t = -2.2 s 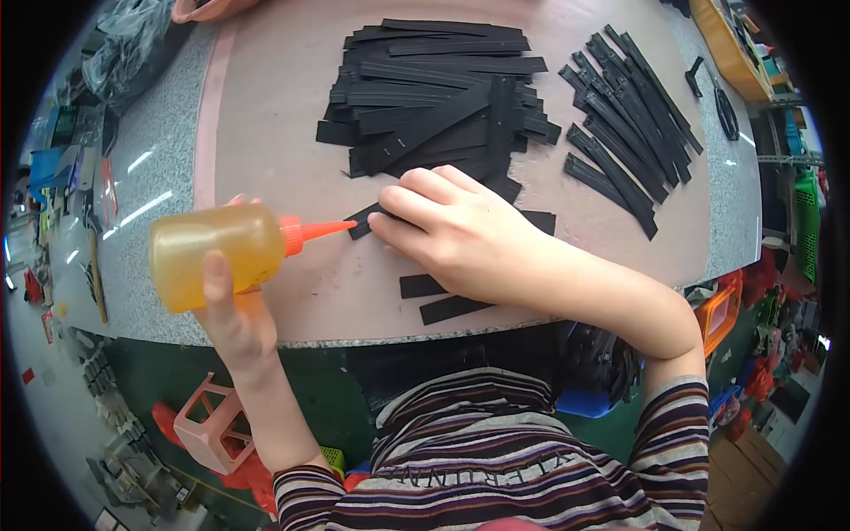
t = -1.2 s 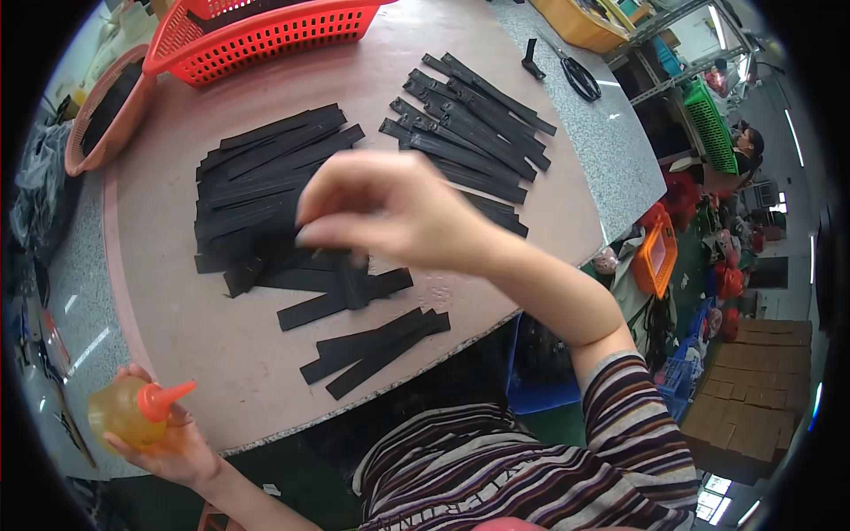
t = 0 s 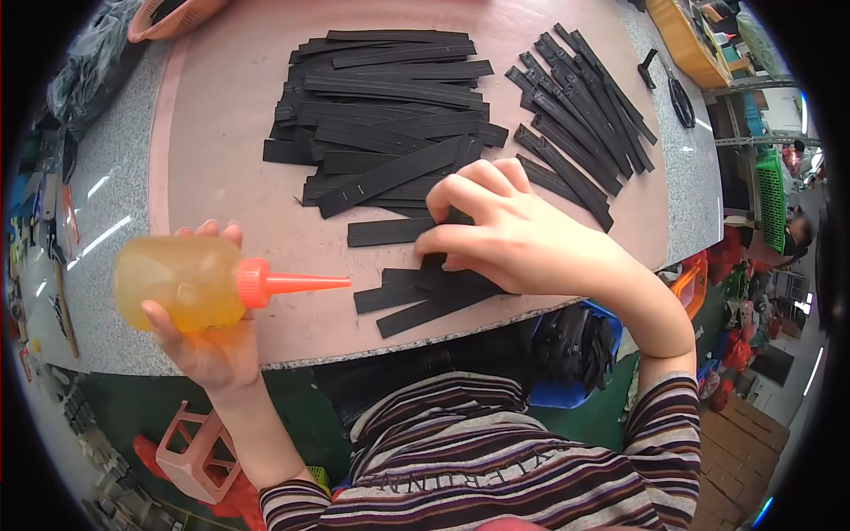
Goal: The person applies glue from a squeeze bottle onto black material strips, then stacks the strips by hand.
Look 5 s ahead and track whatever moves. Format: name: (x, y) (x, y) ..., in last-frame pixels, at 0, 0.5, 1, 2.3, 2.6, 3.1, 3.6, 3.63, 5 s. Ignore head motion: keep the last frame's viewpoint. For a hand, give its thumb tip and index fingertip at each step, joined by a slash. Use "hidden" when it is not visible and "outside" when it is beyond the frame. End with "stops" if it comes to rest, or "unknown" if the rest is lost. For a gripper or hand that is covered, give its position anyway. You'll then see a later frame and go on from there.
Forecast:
glue squeeze bottle with orange nozzle: (186, 283) (188, 295) (171, 305) (266, 255) (254, 264) (168, 280) (189, 275) (197, 272) (229, 245)
black strip: (445, 239) (439, 295) (477, 273) (454, 248) (456, 247) (447, 245) (449, 247) (453, 247) hidden
black strip: hidden (440, 206) (440, 206) (440, 206) (440, 206) hidden hidden hidden (422, 237)
left hand: (140, 308)/(181, 230) (138, 334)/(181, 234) (122, 337)/(162, 249) (265, 259)/(255, 195) (244, 271)/(238, 208) (129, 302)/(166, 225) (134, 309)/(181, 221) (141, 301)/(193, 215) (215, 245)/(216, 194)
right hand: (457, 268)/(445, 254) (470, 287)/(475, 273) (550, 247)/(554, 223) (444, 283)/(424, 260) (452, 287)/(435, 259) (461, 264)/(461, 239) (460, 256)/(458, 239) (459, 258)/(459, 241) (427, 265)/(401, 234)

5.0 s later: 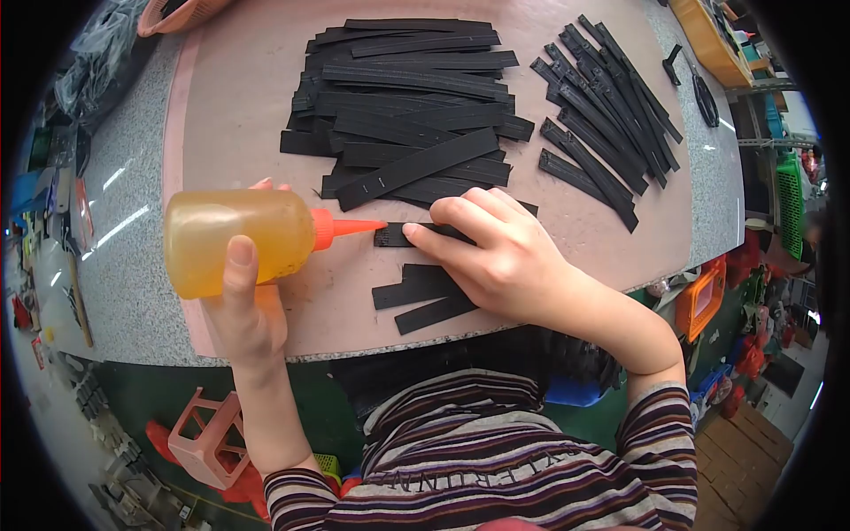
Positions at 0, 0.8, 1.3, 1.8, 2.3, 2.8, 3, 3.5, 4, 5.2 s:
glue squeeze bottle with orange nozzle: (244, 240) (232, 227) (287, 222) (185, 273) (246, 238) (152, 267) (143, 274) (161, 269) (212, 277) (159, 275)
black strip: (445, 232) (450, 235) (517, 243) (622, 138) hidden hidden hidden hidden hidden hidden
black strip: (452, 226) (452, 226) (452, 226) (452, 226) (435, 235) (458, 237) (516, 224) hidden hidden hidden
black strip with white marks: (418, 166) (418, 166) (418, 166) (418, 166) (418, 166) (418, 166) (418, 166) (379, 182) (409, 236) (622, 139)
left hand: (229, 241)/(231, 187) (164, 237)/(232, 176) (212, 217)/(290, 165) (134, 298)/(179, 211) (239, 241)/(233, 183) (112, 292)/(149, 209) (105, 301)/(139, 217) (119, 297)/(154, 214) (194, 289)/(195, 222) (122, 303)/(153, 222)
right hand: (450, 262)/(423, 229) (454, 242)/(461, 232) (533, 261)/(538, 244) (617, 130)/(622, 125) (452, 269)/(425, 239) (467, 247)/(471, 231) (519, 233)/(532, 220) (409, 212)/(412, 199) (422, 278)/(389, 244) (630, 131)/(635, 125)

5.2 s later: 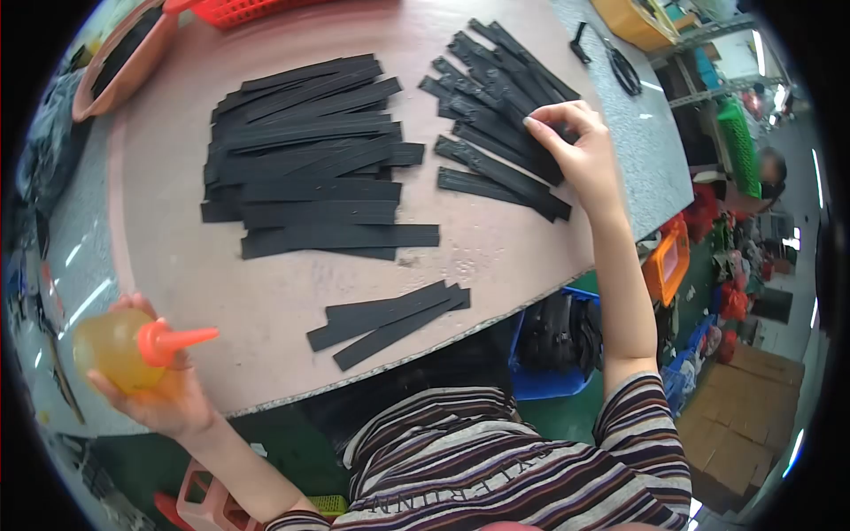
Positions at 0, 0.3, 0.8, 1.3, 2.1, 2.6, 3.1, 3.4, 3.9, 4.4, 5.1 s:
glue squeeze bottle with orange nozzle: (124, 349) (125, 351) (189, 345) (190, 343) (151, 344) (176, 355) (154, 366) (133, 359) (130, 371) (163, 319) (161, 317)
black strip: hidden hidden (346, 296) (360, 289) (516, 145) hidden hidden hidden hidden hidden hidden
black strip: hidden hidden (338, 281) (338, 281) (338, 281) (327, 290) (329, 292) (328, 285) (523, 133) hidden hidden
left hand: (99, 378)/(111, 303) (99, 384)/(113, 305) (177, 367)/(173, 290) (176, 359)/(168, 293) (119, 362)/(138, 296) (162, 369)/(154, 310) (131, 388)/(132, 325) (113, 388)/(125, 313) (107, 390)/(117, 322) (148, 319)/(147, 273) (125, 333)/(153, 275)
right hand: (533, 124)/(538, 116) (312, 281)/(287, 202) (373, 318)/(351, 296) (380, 315)/(360, 294) (530, 151)/(534, 146) (350, 331)/(312, 302) (344, 323)/(312, 305) (353, 289)/(345, 275) (543, 145)/(558, 119) (343, 297)/(304, 279) (323, 281)/(321, 269)

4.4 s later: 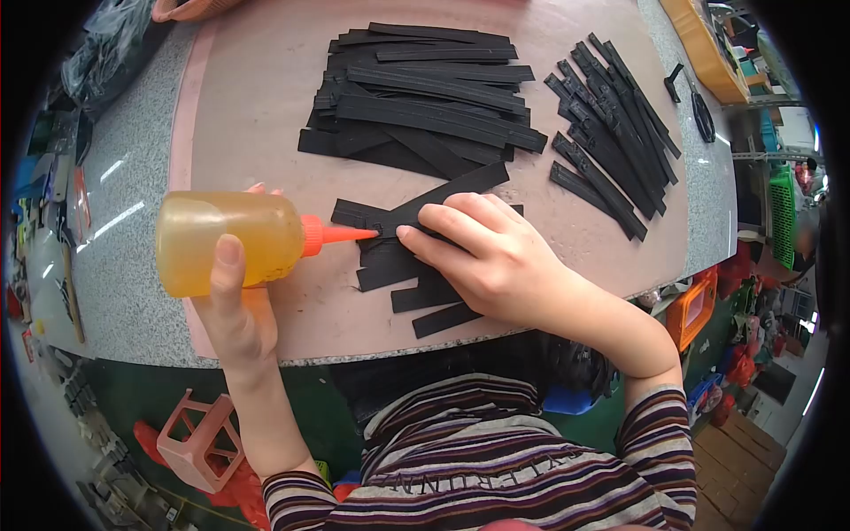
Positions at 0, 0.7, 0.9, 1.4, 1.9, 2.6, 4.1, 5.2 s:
glue squeeze bottle with orange nozzle: (234, 242) (234, 239) (233, 233) (175, 278) (218, 266) (151, 287) (175, 246) (160, 264)
black strip: (425, 230) (436, 224) (574, 156) hidden hidden hidden hidden hidden
black strip: (445, 195) (445, 195) (445, 195) (445, 195) (413, 231) (541, 139) hidden hidden
black strip: hidden hidden (443, 250) (443, 250) (443, 250) (443, 250) (414, 233) (635, 80)
left hand: (219, 237)/(222, 187) (180, 249)/(237, 187) (182, 245)/(240, 188) (141, 295)/(168, 223) (204, 262)/(202, 211) (127, 308)/(153, 239) (134, 258)/(167, 193) (117, 285)/(150, 215)
right hand: (445, 262)/(415, 234) (433, 241)/(440, 227) (569, 170)/(569, 153) (537, 199)/(536, 177) (439, 263)/(394, 237) (567, 154)/(572, 149) (421, 248)/(417, 227) (634, 61)/(641, 60)

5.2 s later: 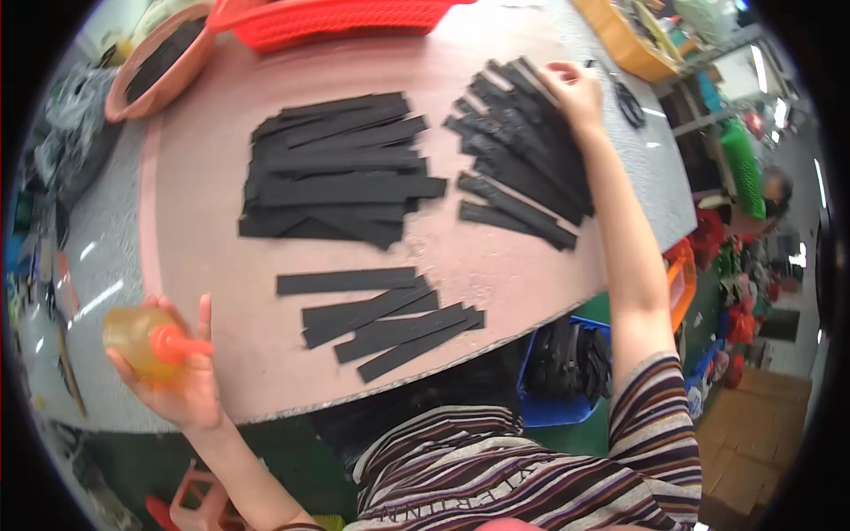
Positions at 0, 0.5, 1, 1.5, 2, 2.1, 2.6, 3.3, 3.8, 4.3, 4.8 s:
glue squeeze bottle with orange nozzle: (143, 341) (178, 313) (117, 339) (122, 336) (193, 358) (195, 362) (186, 366) (187, 330) (189, 347) (186, 341) (133, 365)
black strip: (345, 280) (318, 280) (331, 283) (568, 93) hidden hidden hidden hidden hidden hidden hidden
black strip: (365, 313) (365, 313) (365, 313) (365, 313) (359, 323) (357, 320) (358, 319) (570, 106) hidden hidden hidden
black strip: (348, 315) (348, 315) (348, 315) (348, 315) (348, 315) (348, 315) (348, 315) (348, 315) (359, 310) (359, 309) (562, 109)
left hand: (113, 359)/(130, 304) (169, 310)/(162, 272) (92, 357)/(106, 297) (101, 350)/(120, 295) (172, 371)/(173, 314) (181, 372)/(177, 318) (165, 382)/(167, 328) (147, 340)/(178, 296) (172, 355)/(173, 303) (165, 348)/(172, 301) (116, 379)/(130, 324)
right hand: (540, 72)/(549, 68) (341, 309)/(312, 291) (339, 287)/(332, 265) (570, 84)/(568, 84) (387, 351)/(351, 326) (379, 350)/(342, 326) (372, 348)/(341, 328) (574, 89)/(571, 88) (393, 342)/(362, 316) (367, 333)/(349, 315) (562, 99)/(559, 97)

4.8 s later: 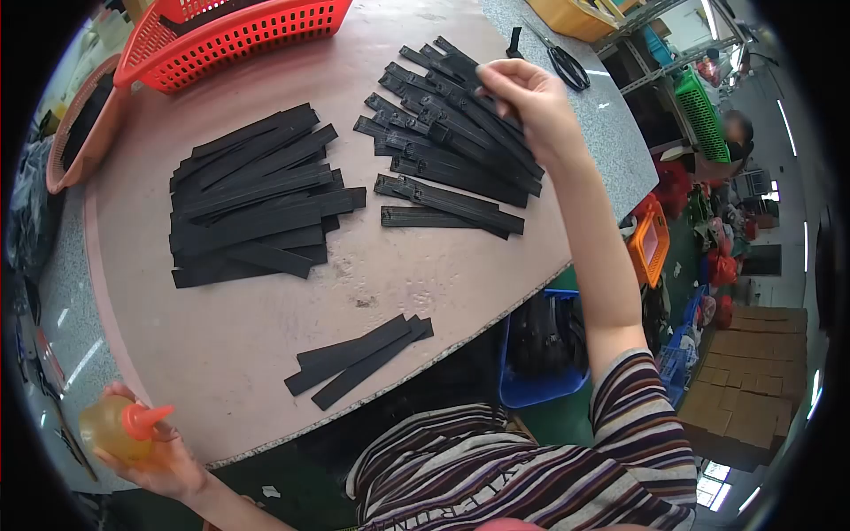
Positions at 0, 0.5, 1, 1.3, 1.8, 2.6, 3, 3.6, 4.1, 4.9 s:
glue squeeze bottle with orange nozzle: (117, 429) (151, 419) (193, 421) (160, 436) (137, 443) (164, 427) (200, 399) (131, 432) (137, 438) (224, 435)
black strip: (348, 356) (348, 356) (353, 360) (357, 357) (447, 121) hidden hidden hidden hidden hidden
black strip: (319, 356) (319, 356) (319, 356) (319, 356) (319, 356) (319, 356) (344, 354) (370, 201) (485, 66) hidden
black strip: (368, 365) (368, 365) (368, 365) (368, 365) (368, 365) (368, 365) (368, 365) (368, 365) (368, 365) (381, 353)
left hand: (106, 445)/(106, 390) (130, 440)/(131, 371) (193, 433)/(171, 375) (146, 458)/(143, 394) (121, 464)/(119, 402) (146, 452)/(142, 385) (206, 412)/(181, 354) (120, 457)/(116, 388) (123, 460)/(121, 394) (228, 456)/(194, 389)
right hand: (480, 74)/(478, 73) (367, 348)/(351, 338) (361, 380)/(323, 371) (350, 373)/(328, 357) (448, 127)/(439, 128) (363, 255)/(353, 247) (370, 369)/(337, 350) (382, 216)/(377, 210) (475, 44)/(484, 37) (371, 397)/(335, 393)

